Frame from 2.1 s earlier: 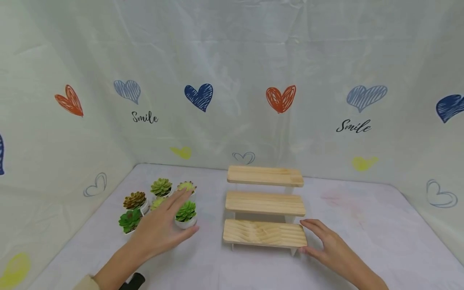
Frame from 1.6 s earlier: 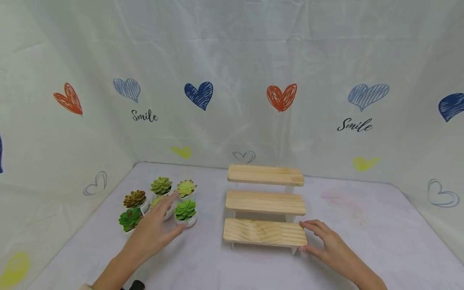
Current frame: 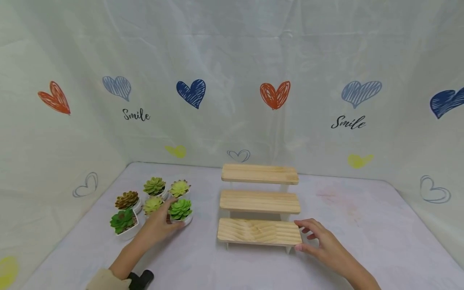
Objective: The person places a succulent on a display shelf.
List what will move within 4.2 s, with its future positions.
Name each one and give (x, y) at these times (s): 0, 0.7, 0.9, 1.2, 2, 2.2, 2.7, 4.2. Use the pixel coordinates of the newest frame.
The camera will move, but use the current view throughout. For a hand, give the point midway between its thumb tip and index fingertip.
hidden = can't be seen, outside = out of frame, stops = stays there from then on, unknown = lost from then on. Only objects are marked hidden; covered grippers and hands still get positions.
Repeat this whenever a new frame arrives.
bright green succulent in round white pot: (181, 213) (192, 207) (199, 208) (216, 213) (265, 221) (270, 221) (278, 224) (281, 225)
left hand: (178, 213) (191, 207) (198, 209) (215, 214) (264, 223) (270, 223) (278, 225) (263, 213)

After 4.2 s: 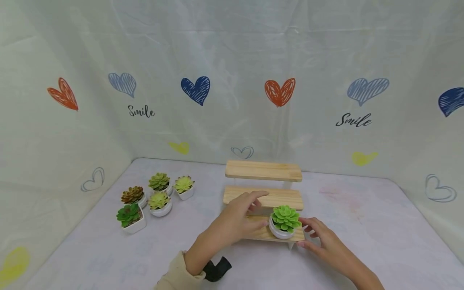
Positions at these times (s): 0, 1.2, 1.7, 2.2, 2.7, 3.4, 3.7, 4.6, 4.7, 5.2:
pale yellow-green succulent in square white pot: (185, 187) (185, 187) (185, 187) (189, 188) (193, 191) (193, 192) (193, 191) (201, 184) (203, 185) (217, 196)
left hand: (267, 210) (186, 171) (187, 179) (185, 182) (189, 187) (190, 187) (189, 188) (198, 183) (200, 184) (216, 193)

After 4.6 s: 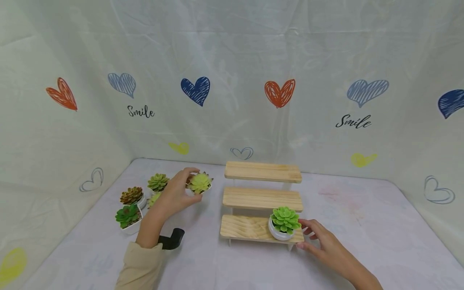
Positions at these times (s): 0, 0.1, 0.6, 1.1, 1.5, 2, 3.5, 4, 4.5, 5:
pale yellow-green succulent in square white pot: (200, 184) (202, 185) (217, 196) (234, 208) (247, 221) stops
left hand: (197, 184) (200, 184) (215, 194) (232, 207) (244, 221) (244, 223) (230, 209) (210, 192) (167, 191) (130, 204)

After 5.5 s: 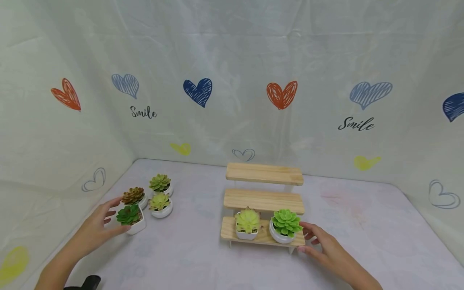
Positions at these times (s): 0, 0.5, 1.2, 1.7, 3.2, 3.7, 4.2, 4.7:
dark green succulent in square white pot: (131, 218) (131, 219) (131, 220) (134, 220) (209, 191) (236, 190) (257, 190) (267, 193)
left hand: (122, 214) (119, 219) (120, 222) (122, 223) (199, 195) (227, 192) (249, 192) (259, 192)

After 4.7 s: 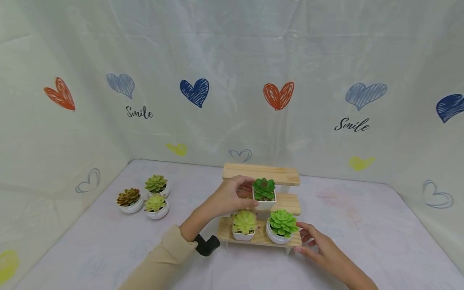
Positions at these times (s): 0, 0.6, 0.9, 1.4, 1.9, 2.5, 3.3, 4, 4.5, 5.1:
dark green succulent in square white pot: (264, 193) (274, 192) (277, 192) stops
left hand: (256, 193) (266, 193) (270, 193) (272, 194) (273, 194) (261, 191) (201, 185) (135, 182) (120, 186) (121, 198)

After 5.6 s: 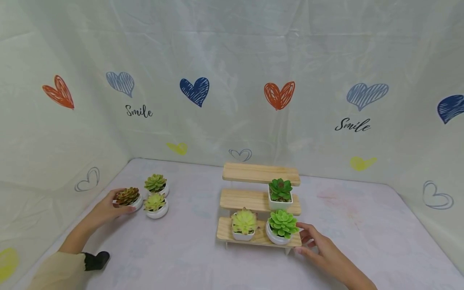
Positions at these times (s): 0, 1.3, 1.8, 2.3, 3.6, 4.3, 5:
reddish-brown succulent in round white pot: (128, 200) (119, 191) (140, 185) (173, 184) (231, 191) (238, 192) (244, 192)
left hand: (123, 200) (115, 192) (135, 185) (170, 185) (230, 191) (236, 191) (243, 191)

